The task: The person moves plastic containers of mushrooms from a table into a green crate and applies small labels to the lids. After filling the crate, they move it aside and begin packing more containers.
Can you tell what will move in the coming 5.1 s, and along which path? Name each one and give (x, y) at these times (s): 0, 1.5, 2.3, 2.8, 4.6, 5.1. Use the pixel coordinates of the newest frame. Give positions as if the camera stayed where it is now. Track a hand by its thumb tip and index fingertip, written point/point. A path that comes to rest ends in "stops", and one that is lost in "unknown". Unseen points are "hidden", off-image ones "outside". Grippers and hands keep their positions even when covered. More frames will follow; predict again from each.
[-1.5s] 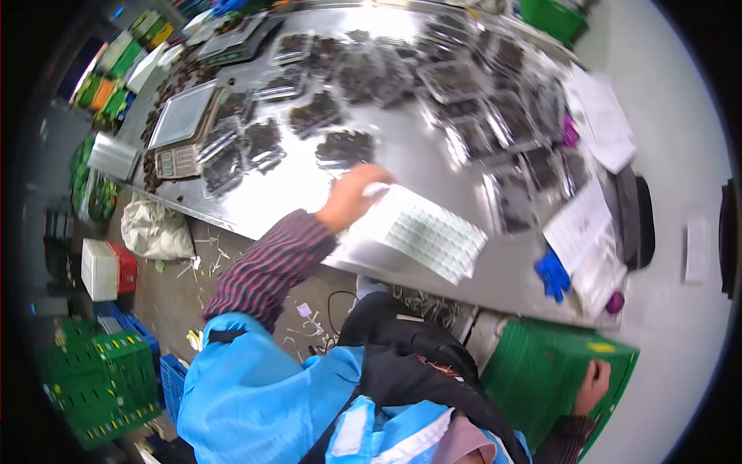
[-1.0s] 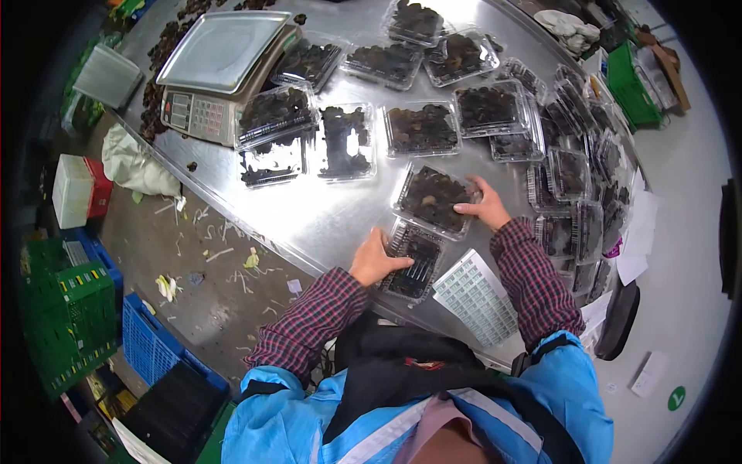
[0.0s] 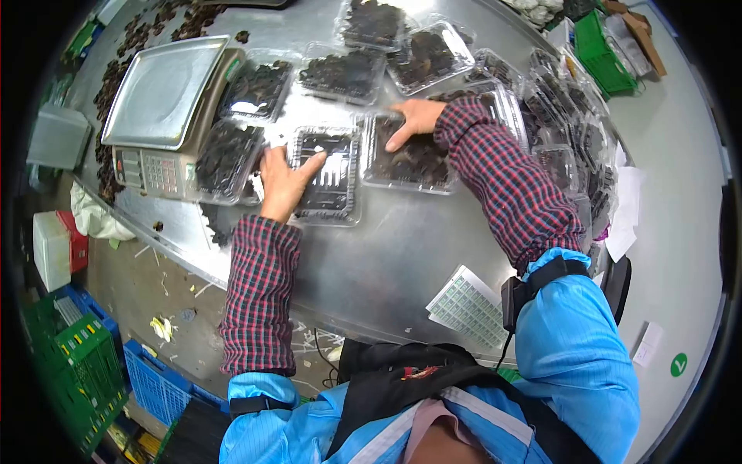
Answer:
clear mushroom container: (325, 174) (356, 253) (404, 274) (575, 422) hidden hidden
clear mushroom container: (408, 153) (456, 313) (541, 356) (561, 448) hidden hidden
clear mushroom container: hidden (364, 211) (361, 253) (584, 394) hidden hidden
clear mushroom container: hidden (412, 261) (481, 266) (550, 415) hidden hidden
left hand: (321, 158)/(290, 150) (353, 250)/(325, 216) (386, 269)/(391, 262) (583, 417)/(575, 419) (538, 417)/(548, 413) (406, 291)/(414, 263)
right hand: (394, 151)/(392, 112) (450, 294)/(462, 269) (512, 327)/(501, 282) (551, 450)/(552, 439) (527, 423)/(537, 422) (563, 333)/(577, 317)

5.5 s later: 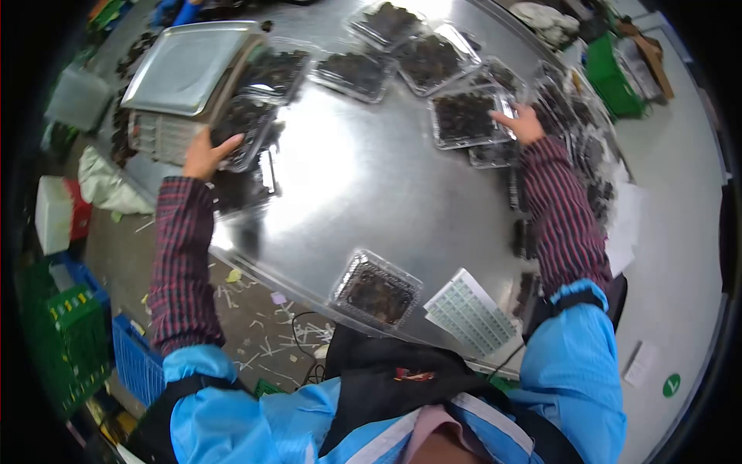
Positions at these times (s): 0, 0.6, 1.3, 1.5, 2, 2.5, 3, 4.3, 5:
clear mushroom container: (243, 128) (250, 200) (236, 182) (258, 195) (252, 207) (257, 191) (482, 226) (520, 431) hidden
clear mushroom container: (243, 186) (245, 199) (248, 213) (267, 225) (282, 227) (288, 204) (445, 217) (488, 422) (488, 422)
clear mushroom container: (470, 117) (377, 177) (377, 177) (344, 191) (308, 212) (330, 201) (543, 307) (476, 447) (476, 447)
clear mushroom container: (493, 151) (462, 124) (417, 170) (385, 174) (360, 214) (352, 192) (528, 301) (465, 462) (454, 463)
left hand: (237, 138)/(217, 128) (219, 194)/(220, 181) (231, 199)/(226, 180) (252, 215)/(238, 196) (231, 216)/(234, 201) (245, 217)/(248, 193) (427, 246)/(434, 215) (519, 415)/(523, 409) (504, 413)/(517, 409)
right hand: (493, 115)/(514, 101) (463, 152)/(468, 126) (437, 168)/(434, 165) (396, 176)/(393, 163) (370, 225)/(370, 194) (367, 203)/(366, 168) (539, 333)/(550, 291) outside/(460, 463) (460, 463)/outside

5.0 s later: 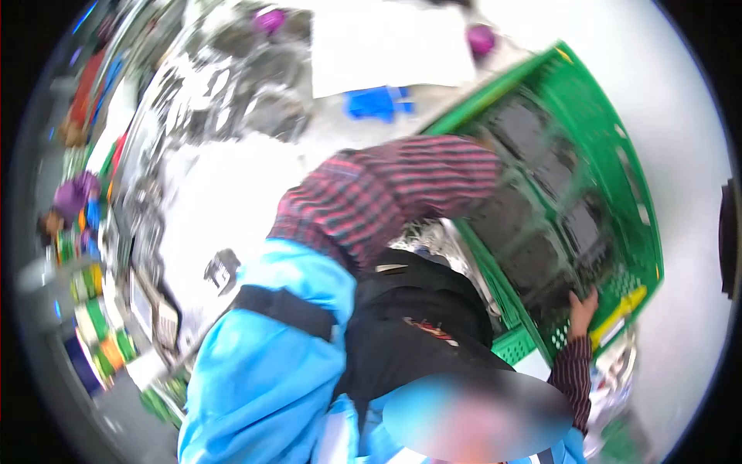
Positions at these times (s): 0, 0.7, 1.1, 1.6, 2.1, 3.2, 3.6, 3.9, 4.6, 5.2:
sheet of small labels: (283, 206) (283, 206) (290, 212) (277, 224) (312, 227) (417, 263) (436, 263) (443, 268) (450, 259) (391, 277)
left hand: (490, 188)/(504, 160) (278, 154)/(275, 140) (258, 198)/(256, 189) (236, 193)/(243, 191) (273, 189)/(281, 187) (447, 190)/(445, 198) (502, 193)/(498, 200) (518, 203)/(512, 209) (534, 215)/(522, 219) (412, 223)/(411, 230)
right hand: (572, 294)/(591, 283) (373, 190)/(364, 168) (265, 184)/(257, 174) (245, 186)/(238, 180) (287, 182)/(248, 140) (569, 131)/(580, 101) (608, 192)/(614, 172) (598, 213)/(607, 193) (608, 229)/(608, 220) (505, 172)/(505, 166)

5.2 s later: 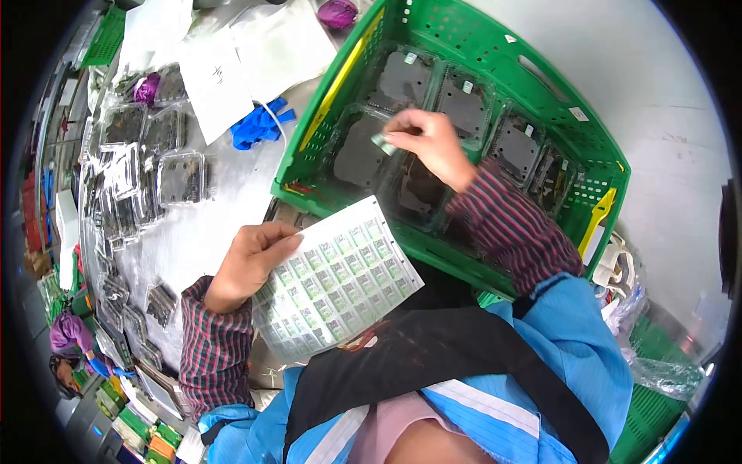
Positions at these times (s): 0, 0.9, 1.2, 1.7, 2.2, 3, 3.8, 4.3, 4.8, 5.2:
sheet of small labels: (336, 281) (413, 186) (406, 180) (381, 183) (374, 186) (245, 225) stops
clear mushroom container: (161, 304) (161, 304) (161, 304) (161, 304) (161, 304) (161, 304) (180, 354) (154, 365) (113, 341) (128, 334)
clear mushroom container: hidden hidden hidden hidden hidden hidden (157, 311) (155, 317) (147, 327) (147, 327)
left hand: (300, 239)/(307, 243) (313, 187)/(316, 189) (320, 158)/(327, 161) (310, 141)/(342, 152) (307, 143)/(330, 155) (181, 270)/(197, 257) (206, 348)/(187, 329) (170, 355)/(168, 349) (122, 343)/(116, 341) (132, 331)/(132, 324)
right hand: (387, 142)/(386, 135) (480, 141)/(478, 121) (467, 136)/(468, 116) (346, 170)/(343, 155) (458, 174)/(462, 158) (532, 216)/(542, 195) (157, 272)/(151, 264) (153, 304)/(152, 290) (110, 291)/(107, 274) (113, 277)/(114, 273)

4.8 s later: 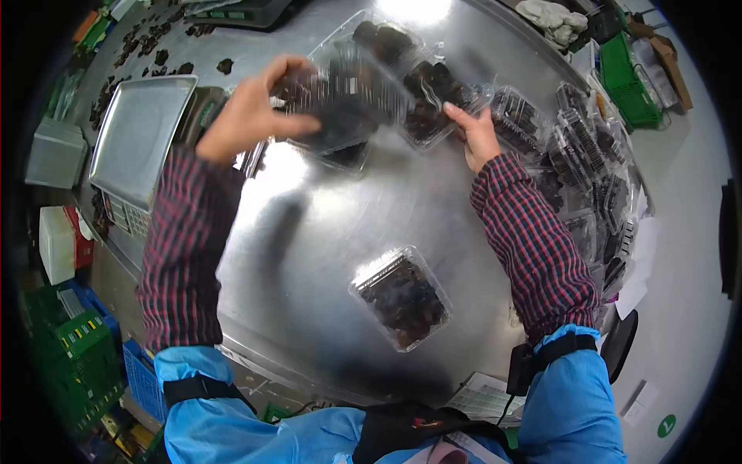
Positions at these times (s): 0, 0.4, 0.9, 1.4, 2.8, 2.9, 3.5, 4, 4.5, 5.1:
clear mushroom container: (345, 102) (337, 152) (371, 336) (398, 348) (393, 326) (404, 324) outside outside outside hidden
clear mushroom container: (401, 298) (401, 298) (401, 298) (401, 298) (433, 338) (443, 341) outside outside outside hidden
clear mushroom container: (438, 102) (457, 158) (505, 270) (445, 364) (455, 336) (463, 343) outside outside outside outside
clear mushroom container: (336, 148) (356, 196) (394, 283) (403, 269) (369, 324) (416, 367) outside (536, 459) (539, 459) hidden
left hand: (311, 118)/(310, 72) (333, 151)/(322, 109) (350, 304)/(331, 268) (383, 288)/(422, 234) (361, 324)/(364, 285) (368, 325)/(377, 293) outside outside/(536, 456) (542, 453)/(556, 449) (520, 460)/(525, 460)
right hand: (446, 107)/(466, 97) (482, 152)/(477, 145) (528, 265)/(520, 246) (461, 357)/(463, 328) (476, 336)/(466, 305) (483, 348)/(476, 319) outside outside outside outside

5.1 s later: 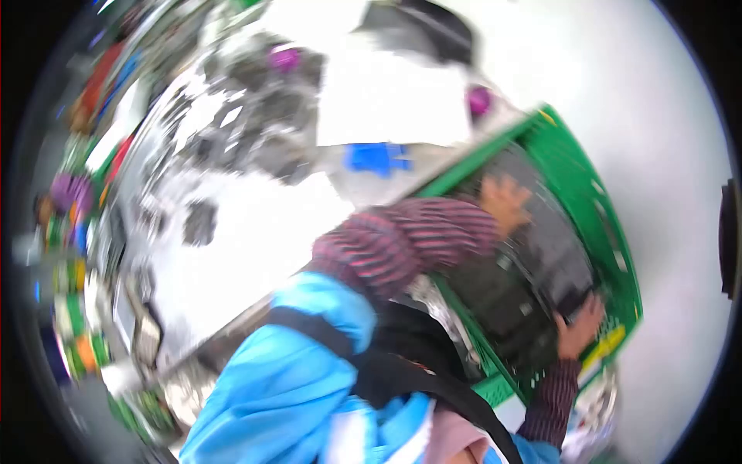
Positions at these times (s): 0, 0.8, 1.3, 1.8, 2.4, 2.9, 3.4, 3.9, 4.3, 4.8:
clear mushroom container: hidden (134, 284) (155, 271) (138, 222) (165, 290) (190, 307) (174, 282) (175, 259) (170, 256) (411, 269)
clear mushroom container: (199, 222) (199, 222) (186, 236) (146, 175) (165, 238) (188, 259) (209, 264) (192, 250) (184, 255) (488, 327)
clear mushroom container: hidden (155, 217) (155, 217) (145, 213) (187, 284) (207, 302) (187, 276) (191, 261) (166, 261) (433, 194)
clear mushroom container: hidden (147, 177) (147, 177) (145, 180) (168, 238) (187, 246) (189, 244) (185, 221) (191, 214) (474, 303)
left hand: (513, 226)/(526, 216) (140, 267)/(133, 265) (140, 273)/(145, 275) (131, 227)/(135, 224) (152, 293)/(161, 285) (180, 318)/(182, 299) (159, 287)/(164, 284) (162, 265)/(167, 250) (152, 266)/(161, 257) (371, 256)/(401, 230)
right hand: (557, 316)/(589, 293) (215, 213)/(206, 190) (174, 225)/(181, 214) (137, 178)/(134, 167) (156, 241)/(154, 224) (176, 255)/(174, 227) (195, 242)/(208, 238) (176, 225)/(193, 217) (171, 223)/(200, 205) (545, 308)/(528, 291)

